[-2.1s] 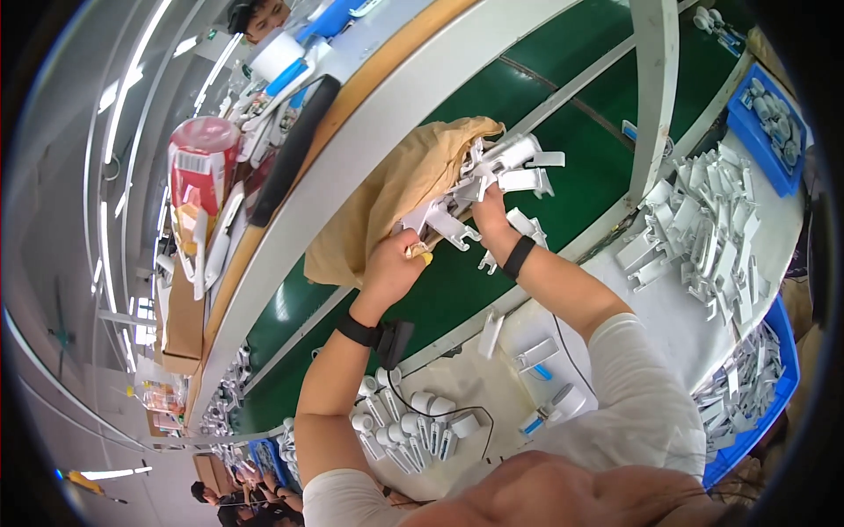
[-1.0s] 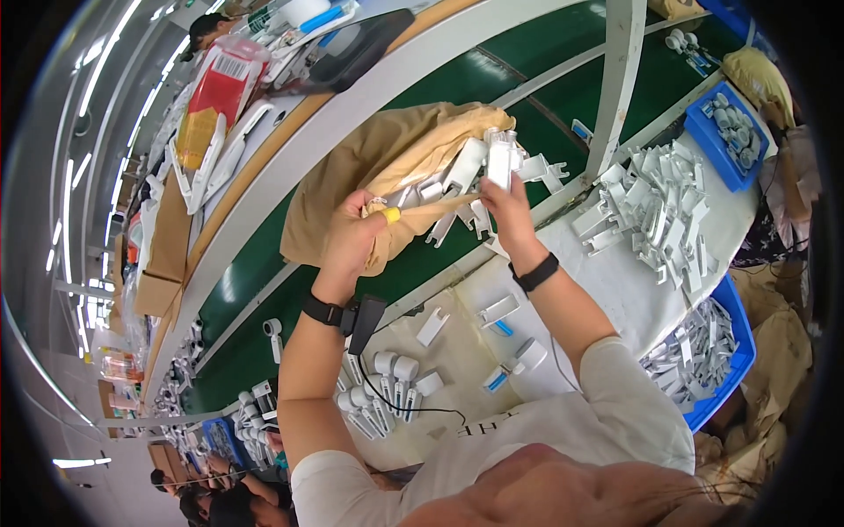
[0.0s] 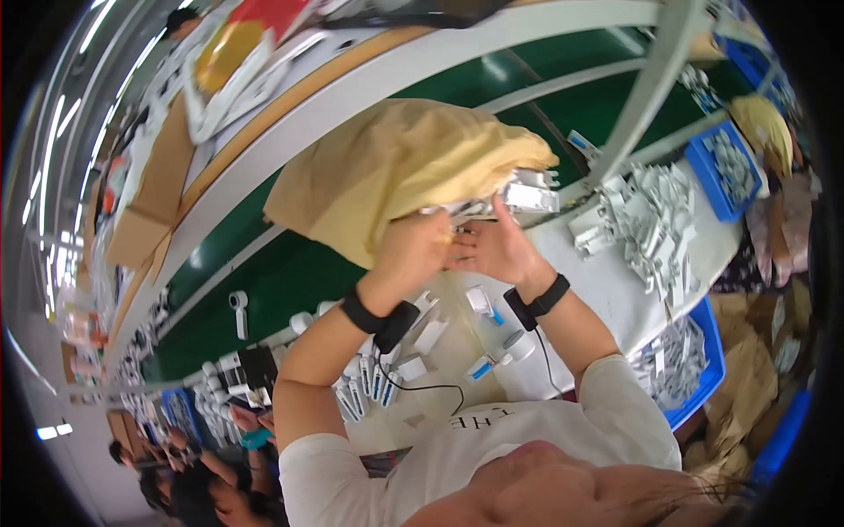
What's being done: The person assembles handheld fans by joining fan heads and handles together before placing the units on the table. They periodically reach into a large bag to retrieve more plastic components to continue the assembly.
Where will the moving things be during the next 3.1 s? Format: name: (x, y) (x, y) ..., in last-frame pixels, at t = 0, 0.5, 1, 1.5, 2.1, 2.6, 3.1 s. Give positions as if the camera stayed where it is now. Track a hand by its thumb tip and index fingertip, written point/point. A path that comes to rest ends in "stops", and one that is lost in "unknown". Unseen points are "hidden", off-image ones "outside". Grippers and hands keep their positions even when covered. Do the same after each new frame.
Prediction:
brown paper sack: (402, 171) (395, 203) (429, 193) (367, 227) (387, 195) (408, 194) (443, 219)
left hand: (448, 238)/(450, 231) (490, 294)/(490, 292) (343, 204)/(344, 192) (295, 213)/(286, 212) (289, 179)/(290, 183) (327, 201)/(329, 200) (305, 221)/(308, 224)
right hand: (487, 201)/(446, 229) (465, 205)/(452, 216) (463, 220)/(456, 223) (495, 237)/(481, 240) (505, 219)/(497, 218) (553, 190)/(564, 188) (549, 207)/(549, 182)

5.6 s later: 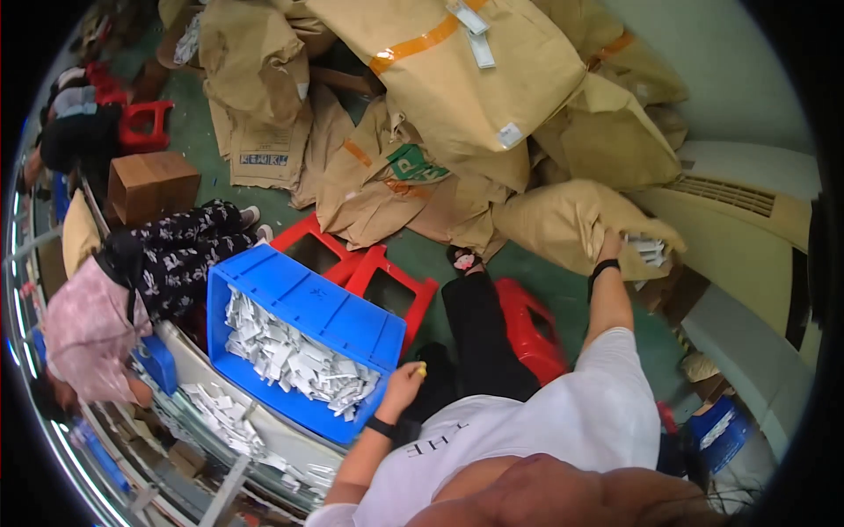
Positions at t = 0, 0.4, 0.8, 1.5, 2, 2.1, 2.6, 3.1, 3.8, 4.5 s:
brown paper sack: (574, 227) (571, 211) (564, 213) hidden hidden hidden hidden hidden hidden hidden
white plastic handle cover: hidden hidden hidden outside outside (394, 524) hidden hidden hidden hidden
round white fan head: hidden hidden hidden (317, 501) (317, 501) (317, 501) (317, 501) (317, 501) (317, 501) (336, 491)
fan handle with blue battery: hidden hidden hidden (320, 499) (320, 499) (320, 499) (320, 499) (320, 499) (320, 499) (344, 495)
left hand: (425, 370)/(428, 363) (434, 360)/(438, 354) (429, 358)/(433, 352) (387, 497)/(382, 492) (390, 506)/(385, 507) (393, 503)/(386, 504) (367, 505)/(362, 505) (351, 502)/(341, 505) (369, 505)/(362, 508) (342, 491)/(335, 492)
right hand: (605, 221)/(601, 220) (602, 190)/(590, 196) (602, 198)/(592, 200) (391, 343)/(395, 341) (345, 492)/(346, 487) (347, 496)/(345, 491) (352, 486)/(346, 490) (309, 466)/(293, 469) (319, 471)/(309, 474) (372, 473)/(368, 478)

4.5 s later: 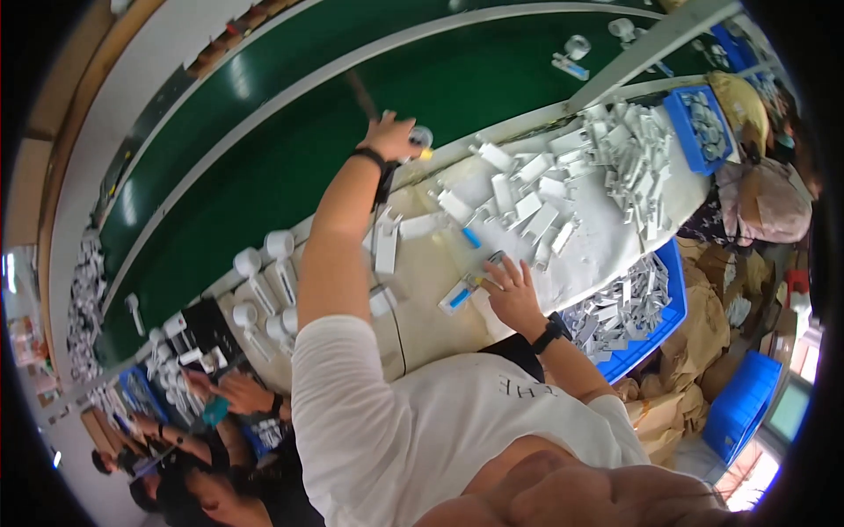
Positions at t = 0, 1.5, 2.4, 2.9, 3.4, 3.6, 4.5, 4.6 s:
round white fan head: (418, 140) (472, 293) (397, 293) stops
fan handle with blue battery: (389, 136) (475, 341) hidden hidden hidden hidden (385, 264) (385, 264)
bunch of white plastic covers: hidden hidden hidden (593, 307) (600, 305) (614, 312) (569, 201) (569, 209)
left hand: (416, 153)/(408, 127) (482, 310)/(475, 286) (542, 278)/(551, 257) (592, 294)/(589, 263) (606, 307)/(599, 290) (624, 313)/(623, 296) (563, 202)/(546, 187) (554, 200)/(530, 177)
right hand: (494, 299)/(486, 284) (633, 290)/(637, 296) (600, 340)/(603, 344) (603, 323)/(603, 326) (605, 315)/(598, 307) (615, 321)/(610, 312) (589, 205)/(595, 195) (606, 224)/(620, 211)

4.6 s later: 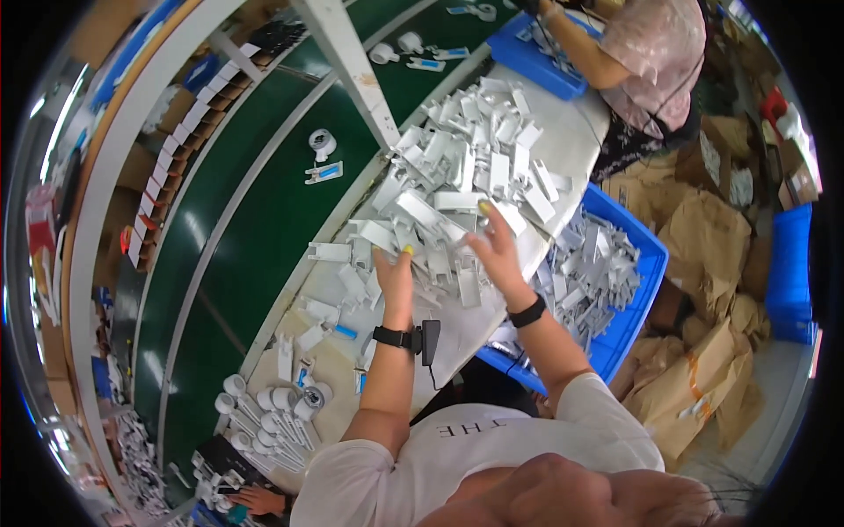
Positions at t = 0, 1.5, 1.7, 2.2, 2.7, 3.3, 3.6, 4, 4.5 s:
bunch of white plastic covers: hidden (555, 341) (571, 337) (550, 244) (389, 232) (387, 289) hidden hidden hidden
round white fan head: (322, 142) (322, 142) (322, 142) (322, 142) (322, 142) (322, 142) (322, 142) (286, 198) (282, 341)
fan handle with blue battery: (324, 173) (324, 173) (324, 173) (324, 173) (324, 173) (324, 173) (324, 173) (293, 220) (308, 377)
left hand: (406, 249)/(381, 239) (555, 323)/(543, 310) (571, 321)/(561, 307) (544, 279)/(521, 242) (392, 258)/(377, 250) (393, 314)/(404, 306) (362, 345)/(371, 332) (318, 350)/(324, 340) (286, 381)/(276, 360)
right hand: (473, 237)/(489, 208) (570, 321)/(563, 319) (586, 319)/(579, 314) (568, 250)/(569, 225) (396, 236)/(388, 205) (373, 278)/(363, 261) (311, 220)/(294, 212) (281, 212)/(282, 211) (278, 357)/(272, 351)

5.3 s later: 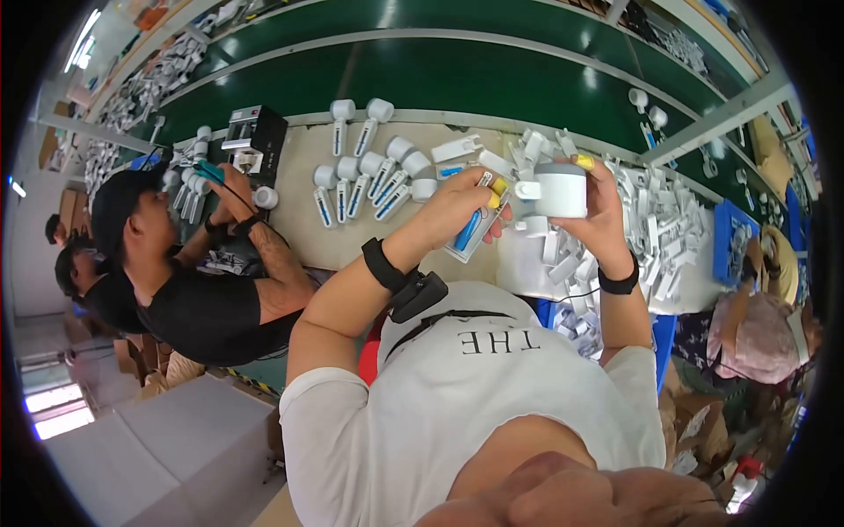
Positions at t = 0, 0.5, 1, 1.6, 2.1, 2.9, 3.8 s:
round white fan head: (559, 191) (559, 197) (544, 187) (534, 175) (509, 203) (411, 154) (433, 148)
fan handle with blue battery: (472, 224) (498, 195) (507, 213) (499, 203) (482, 222) (459, 191) (477, 174)
white plastic handle cover: hidden hidden hidden hidden (499, 150) (504, 150) (499, 173)
left hand: (493, 193)/(505, 187) (509, 209)/(505, 194) (511, 228)/(507, 207) (504, 218)/(504, 208) (492, 225)/(490, 229) (432, 177)/(440, 169) (450, 164)/(455, 154)
right hand: (550, 216)/(573, 154) (558, 216)/(569, 168) (545, 200)/(529, 164) (531, 178)/(516, 161) (509, 211)/(498, 190) (499, 169)/(499, 145) (495, 192)/(499, 157)

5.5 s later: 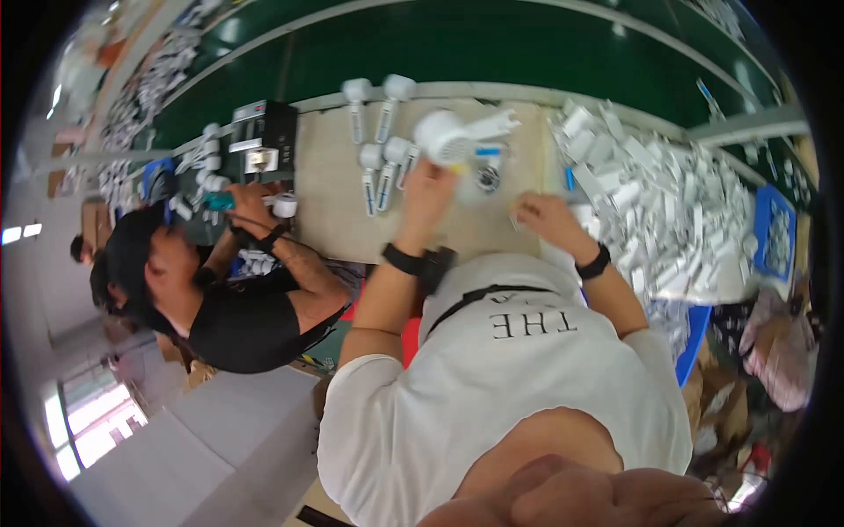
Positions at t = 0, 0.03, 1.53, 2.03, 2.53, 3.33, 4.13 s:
round white fan head: (442, 136) (421, 139) (331, 171) stops
fan handle with blue battery: (455, 182) (418, 182) (333, 206) stops
white plastic handle cover: (455, 182) (418, 182) (333, 206) stops
round white fan head: hidden hidden (589, 210) (584, 229) (558, 222) (488, 149) (493, 181)
fan handle with blue battery: (518, 215) (525, 218) (521, 242) (539, 224) (507, 256) (522, 196) (530, 203)
white plastic handle cover: hidden hidden hidden hidden hidden (591, 203) (539, 209)
left hand: (449, 159)/(447, 147) (421, 158)/(415, 150) (538, 216)/(544, 216) (541, 245)/(535, 224) (533, 248)/(529, 249) (503, 175)/(518, 168) (522, 203)/(521, 182)
right hand: (528, 204)/(531, 201) (537, 199)/(539, 195) (582, 225)/(598, 188) (588, 249)/(582, 201) (571, 220)/(559, 197) (588, 211)/(592, 189) (533, 230)/(544, 187)

